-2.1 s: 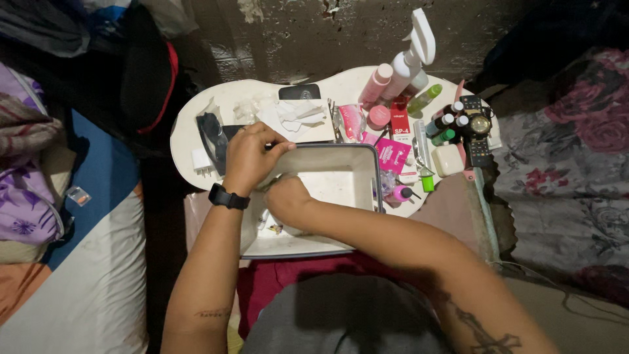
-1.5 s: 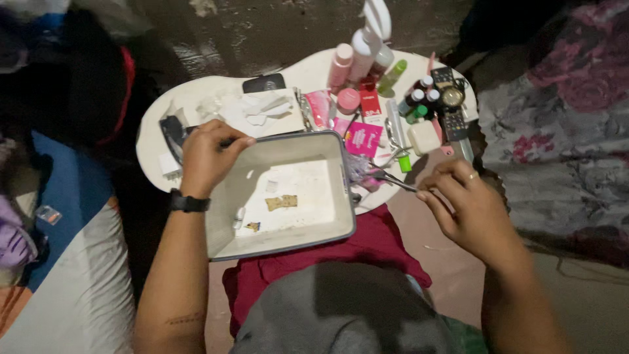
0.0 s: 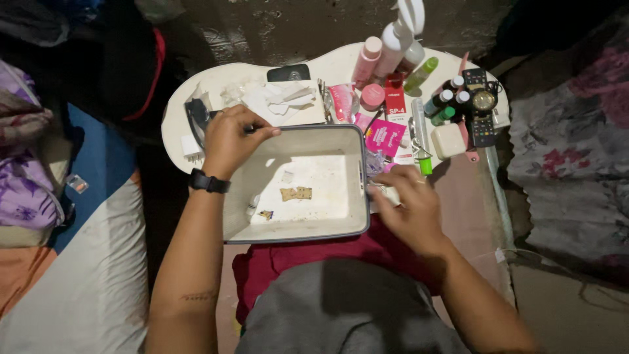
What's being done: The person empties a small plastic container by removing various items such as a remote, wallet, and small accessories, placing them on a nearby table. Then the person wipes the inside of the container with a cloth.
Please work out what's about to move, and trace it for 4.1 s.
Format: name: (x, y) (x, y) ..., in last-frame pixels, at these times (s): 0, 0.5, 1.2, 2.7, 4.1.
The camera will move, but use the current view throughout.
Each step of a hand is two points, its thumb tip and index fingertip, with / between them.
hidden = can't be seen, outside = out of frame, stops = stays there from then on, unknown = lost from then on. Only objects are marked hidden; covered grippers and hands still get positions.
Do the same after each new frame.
small tan wrapper: (296, 194) (296, 194) (296, 194) (290, 197) (274, 192)
right hand: (368, 190)/(375, 180) (295, 199)/(302, 188) (289, 202)/(289, 193) (298, 194)/(295, 183) (280, 193)/(282, 186)

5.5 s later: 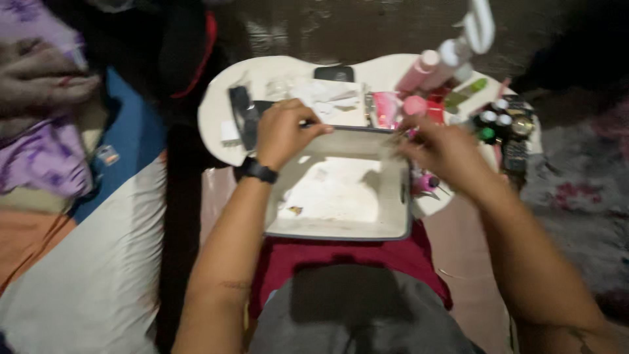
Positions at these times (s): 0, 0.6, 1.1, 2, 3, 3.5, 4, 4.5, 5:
white plastic basket with gray rim: (339, 184) (340, 182) (339, 183) (318, 155) stops
small tan wrapper: (396, 144) (457, 135) (428, 117) stops
left hand: (332, 131)/(316, 125) (326, 131)/(314, 124) (331, 139)/(314, 126) (212, 18)/outside outside (57, 49)/(77, 44) (107, 42)/(95, 46) (108, 45)/(99, 44) (108, 44)/(99, 40)
right hand: (402, 149)/(401, 132) (462, 142)/(473, 131) (465, 127)/(466, 144) (392, 175)/(402, 155) (381, 159)/(389, 141) (357, 176)/(362, 159) (348, 185)/(351, 165) (340, 182)/(346, 160) (340, 182)/(345, 160)

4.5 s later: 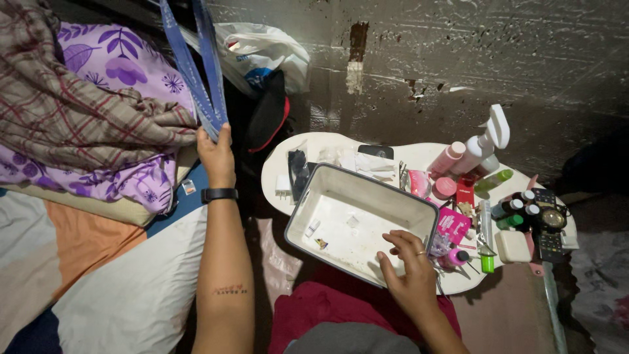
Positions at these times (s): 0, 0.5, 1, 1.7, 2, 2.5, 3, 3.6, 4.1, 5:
white plastic basket with gray rim: (361, 225) (361, 225) (361, 225) (361, 225) (368, 228) (309, 150) (304, 172) (372, 229) stops
blue patterned cloth: (199, 74) (202, 69) (199, 69) (223, 42) (223, 42) (223, 42) (223, 42) (223, 42) (223, 42) hidden
left hand: (225, 124)/(219, 123) (225, 123)/(220, 120) (226, 123)/(221, 121) (301, 166)/(276, 146) (315, 200)/(307, 195) (227, 179)/(223, 175) (230, 195)/(224, 188) (314, 209)/(306, 202) (239, 83)/(234, 79) outside
right hand: (379, 255)/(387, 236) (379, 255)/(386, 236) (379, 256)/(387, 237) (386, 263)/(391, 246) (433, 258)/(437, 270) (454, 259)/(471, 242) (437, 256)/(445, 239) (416, 259)/(430, 239) (413, 259)/(425, 240) (438, 237)/(453, 216)

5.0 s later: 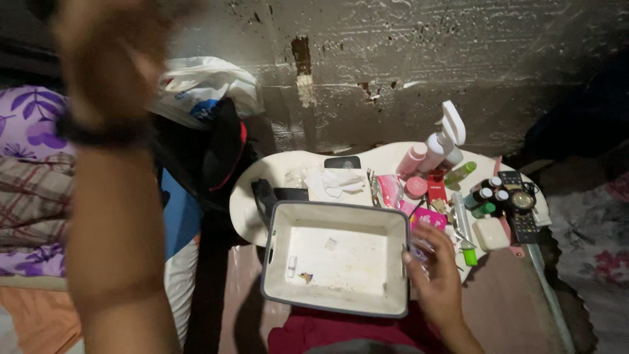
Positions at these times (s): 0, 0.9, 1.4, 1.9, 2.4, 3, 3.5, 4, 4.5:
blue patterned cloth: hidden (420, 298) (421, 294) (387, 285) (380, 289) (373, 294) (374, 292) (373, 291) (378, 296)
small white tube: (292, 266) (292, 266) (295, 253) (299, 237) (303, 219) (239, 207) (246, 194) (248, 207) (254, 209)
left hand: (126, 21)/outside (412, 295)/(392, 287) (330, 262)/(328, 242) (300, 242)/(298, 241) (296, 219)/(297, 215) (237, 202)/(237, 202) (244, 194)/(243, 190) (249, 206)/(246, 201) (260, 229)/(268, 236)
right hand: (405, 254)/(415, 228) (413, 273)/(413, 268) (417, 287)/(422, 268) (398, 299)/(384, 271) (392, 297)/(386, 282) (377, 290)/(380, 281) (375, 287)/(379, 280) (376, 288)/(380, 279) (380, 289)/(382, 280)

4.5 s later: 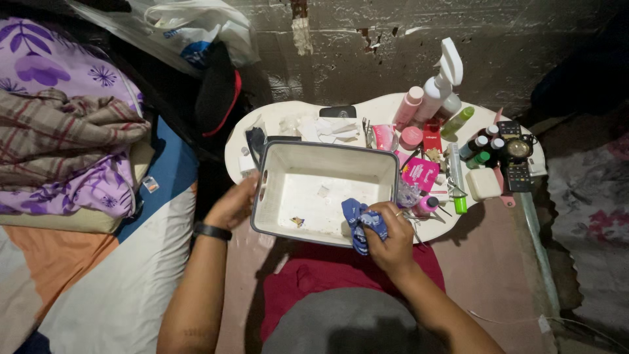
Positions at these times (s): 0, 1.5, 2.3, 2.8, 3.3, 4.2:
white plastic basket with gray rim: (324, 194) (297, 86) (363, 118) (300, 101) (355, 126) (360, 129)
blue patterned cloth: (363, 224) (406, 171) (423, 198) (424, 187) (324, 175) hidden
left hand: (255, 174)/(263, 183) (302, 195)/(224, 132) (344, 206)/(348, 163) (316, 180)/(241, 138) (334, 213)/(273, 148) (332, 216)/(288, 152)
right hand: (367, 221)/(368, 213) (439, 169)/(414, 155) (426, 197)/(418, 187) (435, 187)/(434, 175) (334, 179)/(312, 168) (342, 162)/(337, 146)

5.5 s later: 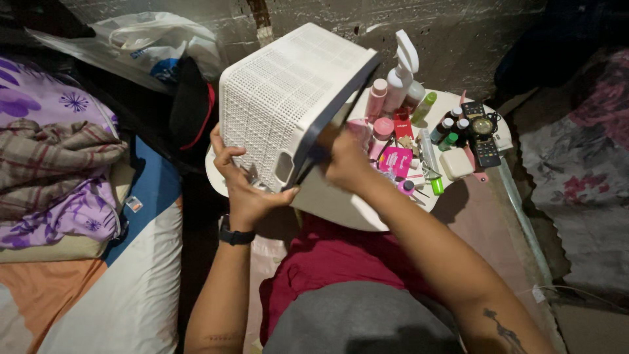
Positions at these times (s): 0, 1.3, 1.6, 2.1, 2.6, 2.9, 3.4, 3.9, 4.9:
white plastic basket with gray rim: (293, 108) (304, 113) (328, 134) (317, 164) (330, 156) (344, 155) (346, 159) (341, 163) (333, 149)
blue patterned cloth: (318, 152) (351, 163) (380, 129) (373, 133) (310, 123) (296, 115) (327, 98) (306, 127) (321, 171)
left hand: (296, 186)/(242, 152) (287, 203)/(260, 178) (234, 193)/(227, 172) (275, 193)/(263, 154) (289, 186)/(267, 143) (304, 186)/(274, 141) (310, 191)/(280, 145) (296, 190)/(280, 145) (293, 183)/(265, 135)
right hand: (324, 163)/(310, 139) (346, 143)/(340, 150) (375, 129)/(374, 130) (361, 139)/(364, 136) (301, 170)/(294, 123) (299, 152)/(280, 123) (321, 125)/(336, 84) (314, 153)/(289, 133) (320, 196)/(315, 183)

